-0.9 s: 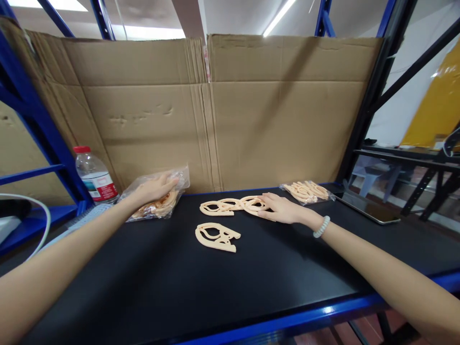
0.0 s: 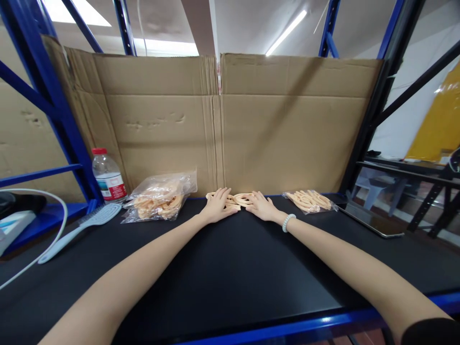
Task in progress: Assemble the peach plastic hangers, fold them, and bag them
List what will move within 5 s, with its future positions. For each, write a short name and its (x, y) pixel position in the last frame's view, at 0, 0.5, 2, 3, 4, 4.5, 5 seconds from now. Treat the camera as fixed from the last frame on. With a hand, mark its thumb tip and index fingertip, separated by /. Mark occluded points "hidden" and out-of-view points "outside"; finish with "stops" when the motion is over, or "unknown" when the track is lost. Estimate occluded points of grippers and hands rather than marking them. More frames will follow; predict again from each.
peach folding hanger: (226, 206) (226, 214) (233, 223) (230, 260) (224, 241) (227, 240) (236, 238)
small peach hanger extension: hidden hidden (264, 201) (266, 223) (274, 198) (271, 221) (271, 221)
left hand: (238, 210)/(233, 192) (222, 224)/(223, 220) (228, 215)/(231, 221) (243, 237)/(242, 251) (236, 217)/(240, 227) (230, 216)/(237, 214) (229, 211)/(239, 218)
right hand: (246, 208)/(244, 197) (254, 224)/(251, 217) (260, 211)/(265, 212) (250, 233)/(249, 236) (268, 209)/(264, 210) (264, 222)/(261, 211) (238, 262)/(242, 256)

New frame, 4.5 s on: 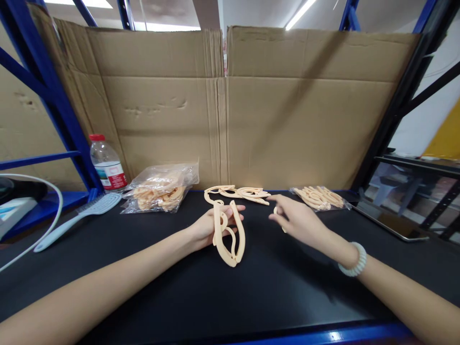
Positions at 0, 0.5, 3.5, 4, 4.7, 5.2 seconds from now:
peach folding hanger: (229, 235) (240, 233) (231, 224) (235, 223) (239, 219) (237, 217)
curved peach hanger arm: (240, 230) (249, 226) (266, 222) stops
peach hanger hook: hidden hidden (235, 223) (240, 232) (254, 235) (250, 238)
left hand: (234, 210)/(241, 208) (232, 205)/(244, 213) (236, 217)/(238, 219) (244, 222)/(242, 212) (245, 223)/(244, 208) (241, 219)/(240, 205)
right hand: (271, 218)/(267, 206) (242, 261)/(246, 255) (349, 187)/(356, 183) (248, 236)/(237, 245) (249, 226)/(241, 220) (256, 213)/(253, 207)

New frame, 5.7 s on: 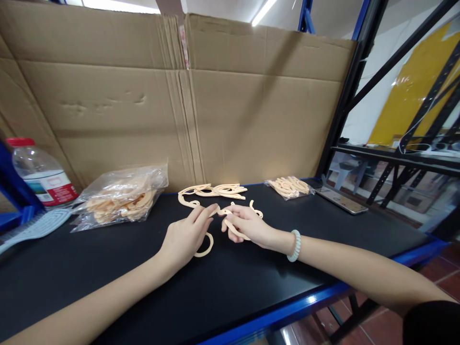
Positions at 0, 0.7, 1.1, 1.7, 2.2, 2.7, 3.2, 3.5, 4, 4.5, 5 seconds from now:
peach folding hanger: (201, 228) (198, 239) (193, 243) (196, 230) (202, 231) (215, 224) (203, 238) (200, 234) (204, 229) (202, 228) (204, 225)
small peach hanger extension: (256, 209) (256, 209) (256, 209) (256, 209) (256, 209) (256, 209) (256, 209) hidden hidden hidden (246, 214)
small peach hanger extension: (236, 227) (240, 236) (236, 228) (251, 208) (246, 210) (239, 212) (239, 212) hidden hidden hidden (252, 213)
peach hanger hook: (206, 247) (203, 258) (202, 257) (201, 226) (212, 224) (229, 235) (229, 241) (235, 226) (223, 221) (223, 221) (220, 216)
left hand: (209, 219)/(214, 208) (200, 229)/(212, 227) (206, 222)/(209, 226) (200, 208)/(199, 216) (198, 207)/(196, 216) (213, 229)/(216, 214) (222, 246)/(219, 253) (219, 245)/(220, 253) (216, 238)/(219, 241) (217, 242)/(226, 233) (221, 244)/(229, 232)
right hand: (222, 213)/(221, 216) (219, 222)/(222, 233) (222, 216)/(223, 227) (253, 204)/(247, 208) (234, 236)/(218, 224) (227, 247)/(228, 243) (224, 253)/(231, 254) (228, 232)/(230, 231) (223, 232)/(221, 233) (232, 238)/(229, 228) (249, 220)/(246, 211)

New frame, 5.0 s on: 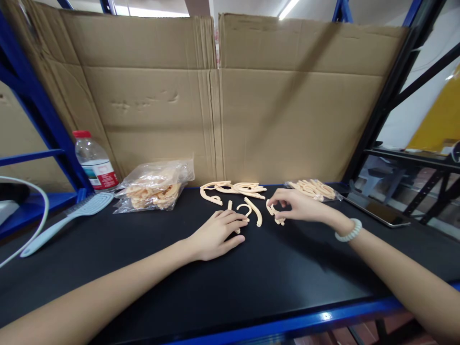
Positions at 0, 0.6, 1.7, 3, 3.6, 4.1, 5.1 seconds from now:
peach folding hanger: (215, 190) (215, 190) (217, 191) (245, 210) (238, 225) (238, 217) (231, 248)
small peach hanger extension: (272, 212) (272, 211) (266, 204) stops
small peach hanger extension: (278, 211) (277, 210) (276, 209) hidden (271, 203) stops
small peach hanger extension: hidden hidden hidden hidden (266, 221) (280, 185) (269, 215)
left hand: (245, 239)/(252, 228) (235, 220)/(243, 214) (214, 202)/(208, 197) (237, 216)/(235, 198) (234, 211)/(236, 209) (236, 206)/(235, 207) (255, 232)/(255, 242)
right hand: (272, 218)/(269, 209) (274, 217)/(270, 212) (274, 197)/(272, 202) (263, 206)/(259, 215) (254, 227)/(255, 226) (268, 202)/(273, 201) (255, 229)/(253, 228)

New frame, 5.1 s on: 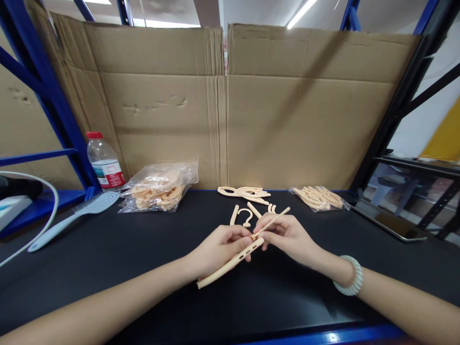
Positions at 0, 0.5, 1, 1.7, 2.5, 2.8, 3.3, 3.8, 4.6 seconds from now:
peach folding hanger: (232, 255) (233, 264) (234, 266) (221, 242) (230, 242) (236, 241) (240, 231) (231, 232) (222, 224)
small peach hanger extension: (272, 222) (281, 232) (292, 251) (280, 194) (282, 217) stops
curved peach hanger arm: hidden hidden hidden hidden (241, 239) (247, 238) (266, 224) (283, 219) (265, 218)
left hand: (257, 239)/(256, 249) (256, 240)/(243, 262) (259, 243)/(248, 265) (241, 220)/(249, 220) (235, 221)/(241, 209) (229, 205)/(243, 209) (243, 216)/(243, 226) (232, 217)/(235, 228) (224, 214)/(227, 223)
right hand: (257, 235)/(255, 235) (265, 234)/(258, 246) (270, 241)/(257, 252) (278, 204)/(273, 199) (254, 261)/(244, 235) (249, 264)/(249, 260) (254, 245)/(257, 246) (263, 242)/(262, 255) (274, 226)/(268, 233)

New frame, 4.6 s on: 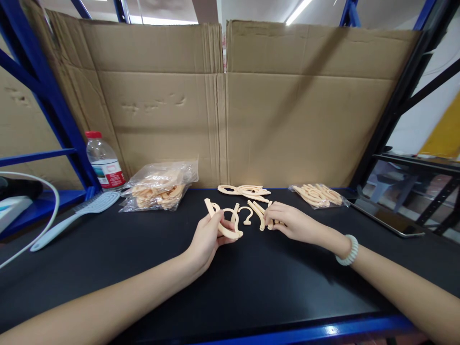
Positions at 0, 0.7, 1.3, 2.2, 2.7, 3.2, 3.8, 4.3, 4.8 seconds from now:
peach folding hanger: (223, 221) (233, 230) (234, 229) (233, 232) (226, 243) (226, 250) (221, 231) (230, 226) (239, 231)
small peach hanger extension: hidden hidden hidden (274, 234) (280, 251) (267, 240) (278, 207) (284, 212) hidden
left hand: (225, 211)/(228, 221) (244, 215)/(241, 226) (244, 222)/(237, 230) (239, 222)/(242, 214) (235, 234)/(240, 233) (243, 237)/(239, 241) (228, 200)/(224, 213) (225, 199)/(218, 211) (232, 205)/(227, 209)
right hand: (274, 223)/(268, 230) (267, 235)/(247, 236) (262, 239)/(249, 237) (263, 215)/(258, 214) (256, 230)/(253, 242) (254, 240)/(264, 257) (278, 204)/(271, 206) (280, 207)/(262, 202) (257, 250)/(252, 246)

